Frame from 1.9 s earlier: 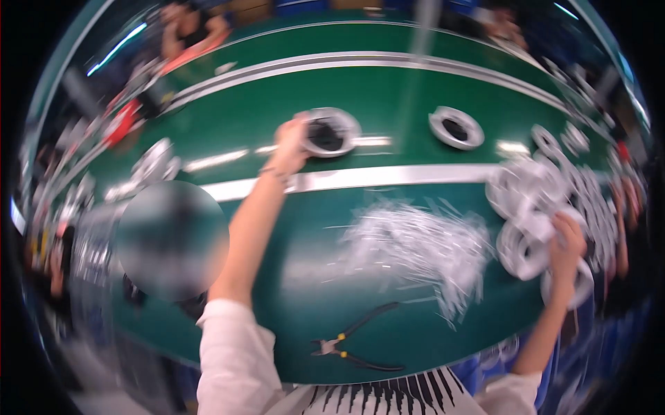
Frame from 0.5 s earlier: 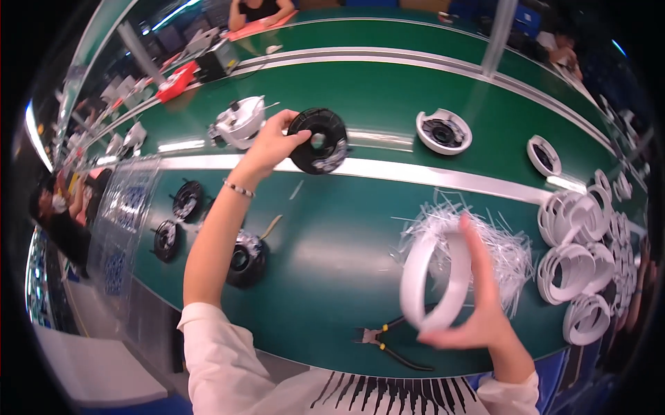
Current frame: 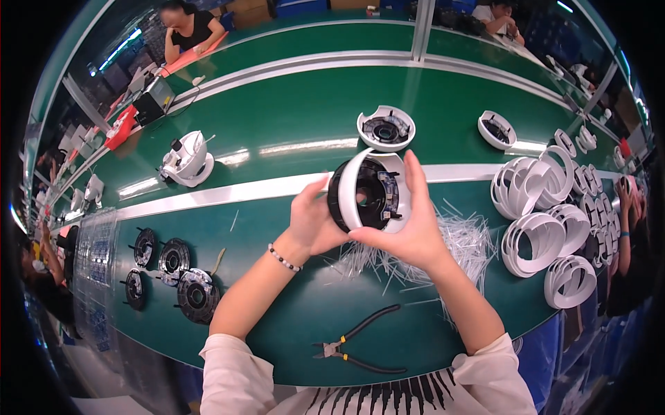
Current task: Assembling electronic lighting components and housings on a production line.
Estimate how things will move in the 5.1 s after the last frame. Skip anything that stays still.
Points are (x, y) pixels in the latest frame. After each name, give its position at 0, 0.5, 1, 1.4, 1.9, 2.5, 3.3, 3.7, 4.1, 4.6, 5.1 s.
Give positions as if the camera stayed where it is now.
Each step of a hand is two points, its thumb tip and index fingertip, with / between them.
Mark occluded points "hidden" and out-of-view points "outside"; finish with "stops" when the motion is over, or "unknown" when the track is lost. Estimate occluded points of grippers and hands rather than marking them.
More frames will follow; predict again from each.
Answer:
black disc with circuit board: (363, 196) (367, 197) (367, 197) (387, 189) (345, 124) (293, 135) (459, 122) stops
white plastic ring housing: (374, 193) (370, 197) (361, 197) (375, 197) (336, 128) (283, 135) (439, 123) stops
black and yellow cutting pliers: (346, 349) (346, 349) (346, 349) (346, 349) (346, 349) (334, 343) (339, 100) (338, 118) (348, 123) (420, 49) (421, 93)
left hand: (325, 172)/(372, 172) (309, 163)/(379, 167) (351, 186)/(357, 199) (370, 183)/(378, 158) (325, 115)/(324, 117) (319, 132)/(321, 129) (296, 111)/(293, 110) (306, 111)/(303, 110) (321, 115)/(316, 115) (337, 141)/(344, 136) (283, 108)/(274, 100)
right hand: (357, 235)/(412, 155) (355, 244)/(406, 149) (345, 239)/(393, 158) (375, 219)/(409, 156) (396, 370)/(362, 318) (391, 352)/(361, 322) (362, 112)/(360, 91) (359, 126)/(360, 103) (373, 132)/(373, 115) (434, 71)/(434, 60) (461, 160)/(430, 99)

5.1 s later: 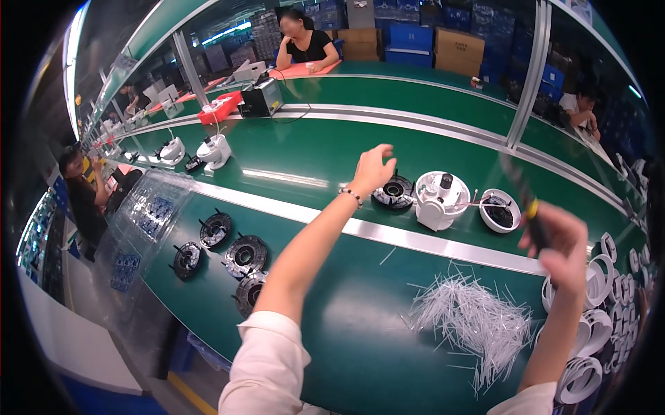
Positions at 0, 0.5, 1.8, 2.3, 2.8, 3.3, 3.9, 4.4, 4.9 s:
black and yellow cutting pliers: (530, 205) (379, 380) (375, 372) stops
black disc with circuit board: (394, 191) (389, 204) (425, 212) (410, 226) (419, 223) (459, 224) (493, 281) (477, 313) (462, 310)
white plastic ring housing: hidden hidden hidden hidden (418, 368) (403, 365) (502, 308) (459, 319) (458, 316)
left hand: (395, 161)/(389, 151) (405, 183)/(407, 175) (428, 205)/(443, 204) (434, 203)/(454, 200) (435, 211)/(450, 211) (423, 219)/(436, 219) (460, 278)/(468, 259) (444, 271)/(468, 295) (450, 269)/(482, 282)
right hand: (539, 260)/(530, 206) (400, 400)/(400, 368) (586, 337)/(594, 321) unknown

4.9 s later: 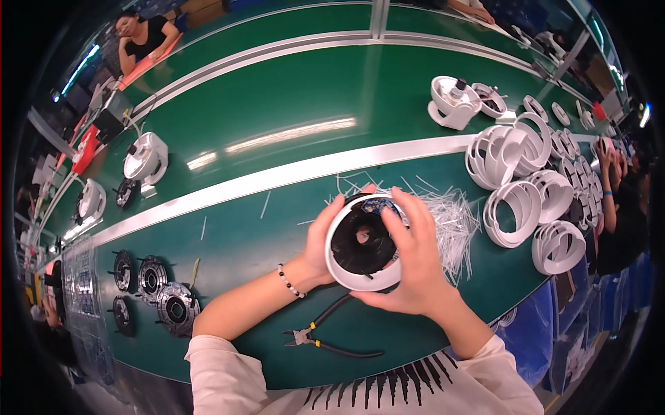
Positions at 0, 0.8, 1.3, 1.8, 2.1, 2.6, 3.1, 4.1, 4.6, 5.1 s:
black and yellow cutting pliers: (317, 335) (317, 335) (317, 335) (317, 335) (317, 335) (317, 335) (317, 335) (301, 30) (269, 78) (319, 26)
black disc with circuit board: (365, 237) (364, 233) (358, 253) (328, 237) (334, 211) (342, 214) (303, 171) (299, 115) stops
white plastic ring housing: (368, 242) (374, 236) (359, 255) (326, 243) (334, 209) (342, 217) (304, 167) (292, 112) stops
left hand: (333, 191)/(382, 189) (342, 185)/(388, 201) (359, 188)/(396, 208) (331, 166)/(393, 185) (298, 148)/(386, 167) (338, 179)/(377, 178) (295, 139)/(308, 131) (226, 113)/(221, 106) (238, 87)/(236, 88) (240, 78)/(247, 81)
right hand: (360, 287)/(389, 207) (370, 294)/(402, 191) (387, 293)/(396, 195) (379, 281)/(371, 182) (393, 272)/(358, 162) (371, 273)/(378, 157) (343, 278)/(358, 205) (324, 54)/(313, 23) (301, 76)/(275, 68) (343, 37)/(327, 21)

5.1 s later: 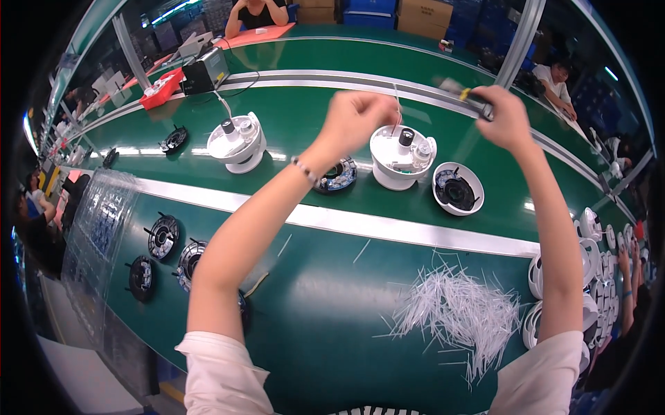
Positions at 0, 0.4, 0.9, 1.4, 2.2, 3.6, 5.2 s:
black and yellow cutting pliers: (468, 96) (507, 260) (477, 258) (460, 214) (445, 189) (388, 386) (382, 388)
black disc with circuit board: (337, 174) (340, 175) (248, 227) (229, 238) (229, 238) (229, 238) (284, 222)
white camera body with lens and wires: (237, 143) (237, 143) (237, 143) (257, 151) (406, 268) (498, 189) (498, 189)
left hand: (390, 116)/(393, 121) (334, 164)/(325, 143) (260, 204)/(262, 188) (286, 139)/(279, 132) (347, 242)/(342, 166) (386, 182)/(375, 165) (310, 188)/(308, 174)
right hand: (484, 119)/(477, 96) (520, 278)/(523, 236) (490, 285)/(490, 242) (486, 254)/(484, 203) (471, 217)/(471, 179) (397, 406)/(401, 381) (488, 377)/(487, 375)

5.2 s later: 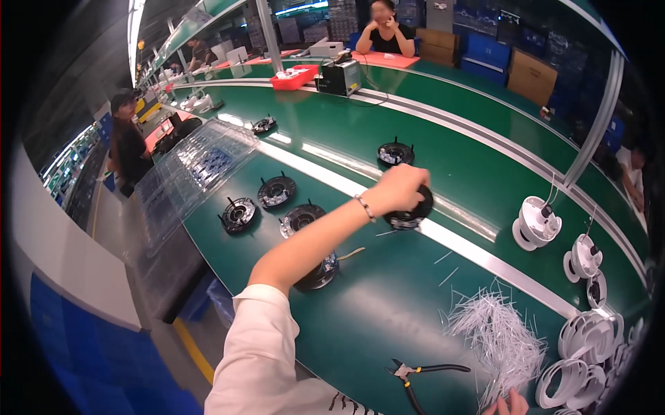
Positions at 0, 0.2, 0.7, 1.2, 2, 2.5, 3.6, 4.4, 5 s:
black disc with circuit board: (407, 204) (489, 247) (549, 297) (493, 283) (476, 259) (487, 272) (510, 263) (520, 264) (500, 268)
white plastic ring housing: hidden hidden (569, 375) (560, 379) (441, 363) (435, 366) (510, 268) (512, 269) (502, 273)
left hand: (419, 197)/(421, 185) (481, 228)/(481, 217) (517, 256)/(521, 262) (488, 257)/(498, 261) (486, 225)/(497, 236) (478, 248)/(493, 254) (484, 225)/(504, 235) (482, 248)/(497, 223) (465, 236)/(491, 243)
right hand: (503, 399)/(504, 394) outside/(550, 413) (566, 406)/(578, 399) (587, 371)/(592, 366) (470, 359)/(474, 345) (418, 398)/(441, 349) (482, 295)/(548, 250) (500, 288)/(534, 259) (457, 304)/(527, 253)

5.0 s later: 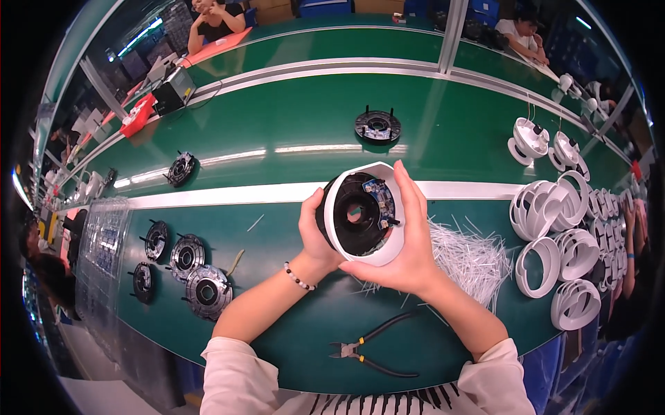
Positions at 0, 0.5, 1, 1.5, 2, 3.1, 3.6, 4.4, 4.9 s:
black disc with circuit board: (356, 213) (355, 215) (362, 221) (378, 216) (446, 157) (456, 140) stops
white plastic ring housing: (368, 215) (369, 213) (365, 222) (379, 216) (448, 155) (457, 140) stops
black disc with circuit board: (377, 127) (377, 127) (377, 127) (377, 127) (377, 127) (491, 122) (445, 174) (471, 201) (453, 196)
white plastic ring housing: (537, 267) (537, 267) (537, 267) (537, 267) (537, 267) (421, 339) (395, 334) (422, 196) (422, 194)
left hand: (321, 185)/(362, 175) (327, 174)/(372, 177) (308, 179)/(372, 175) (345, 203)/(381, 181) (357, 123)/(375, 124) (449, 111)/(447, 100) (372, 149)/(370, 135) (370, 157)/(408, 157) (389, 190)/(417, 184)
right hand: (347, 265)/(403, 169) (358, 266)/(406, 159) (359, 277)/(387, 161) (346, 251)/(414, 165) (515, 266)/(529, 249) (452, 318)/(454, 299) (413, 370)/(389, 311) (402, 237)/(463, 162) (405, 227)/(459, 169)

